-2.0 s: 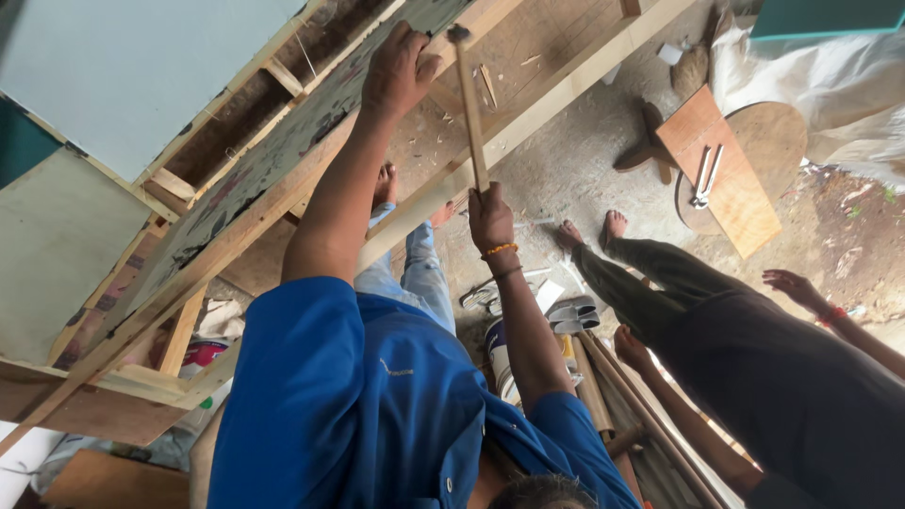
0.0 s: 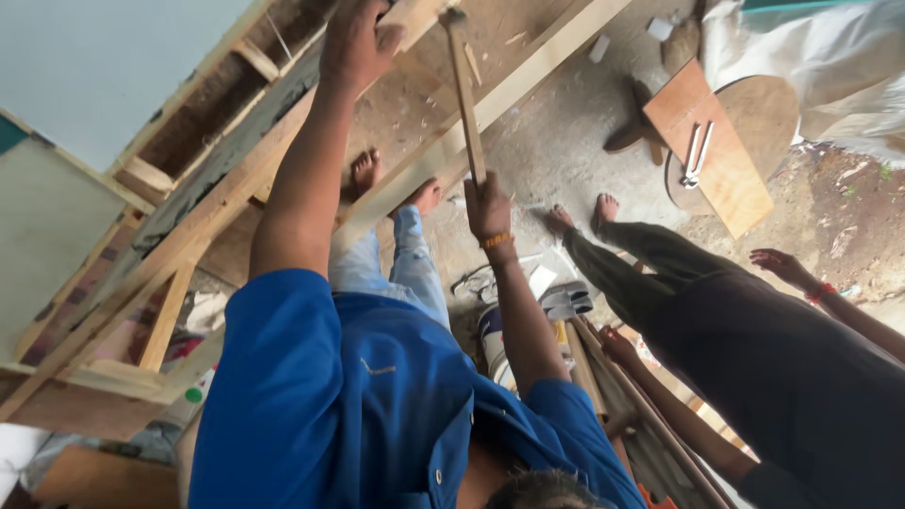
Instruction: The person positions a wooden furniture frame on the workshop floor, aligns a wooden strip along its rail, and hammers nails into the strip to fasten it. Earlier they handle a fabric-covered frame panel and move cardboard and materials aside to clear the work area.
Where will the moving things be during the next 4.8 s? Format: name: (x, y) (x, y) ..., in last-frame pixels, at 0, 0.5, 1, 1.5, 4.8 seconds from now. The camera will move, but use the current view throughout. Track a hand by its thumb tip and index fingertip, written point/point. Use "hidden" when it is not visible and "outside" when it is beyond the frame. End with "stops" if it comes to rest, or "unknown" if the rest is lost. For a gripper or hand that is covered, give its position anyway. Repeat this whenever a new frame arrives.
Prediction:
wooden-handled hammer: (467, 102) (527, 164) (448, 158) (411, 186) (354, 182)
left hand: (422, 21)/outside (436, 197)/(444, 174) (438, 258)/(452, 216) (430, 274)/(443, 260) unknown
right hand: (459, 160)/(477, 161) (482, 246)/(493, 245) (445, 262)/(464, 249) (431, 286)/(441, 271) (358, 259)/(370, 254)

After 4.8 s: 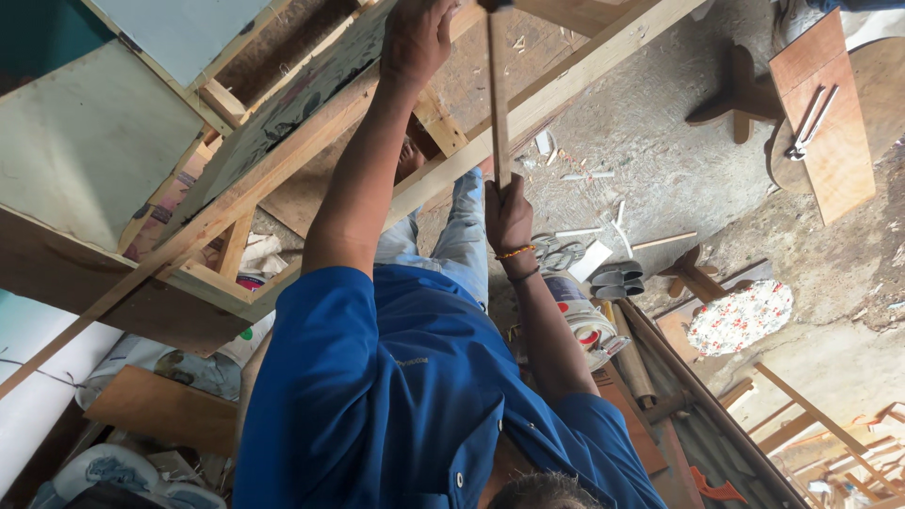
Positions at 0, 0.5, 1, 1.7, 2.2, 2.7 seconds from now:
wooden-handled hammer: (498, 92) (521, 108) (496, 93) (484, 90) (533, 102) (528, 118)
right hand: (486, 180)/(500, 175) (500, 192)/(514, 195) (489, 185)/(503, 185) (483, 178)/(496, 178) (495, 180)/(510, 178) (489, 168)/(504, 167)

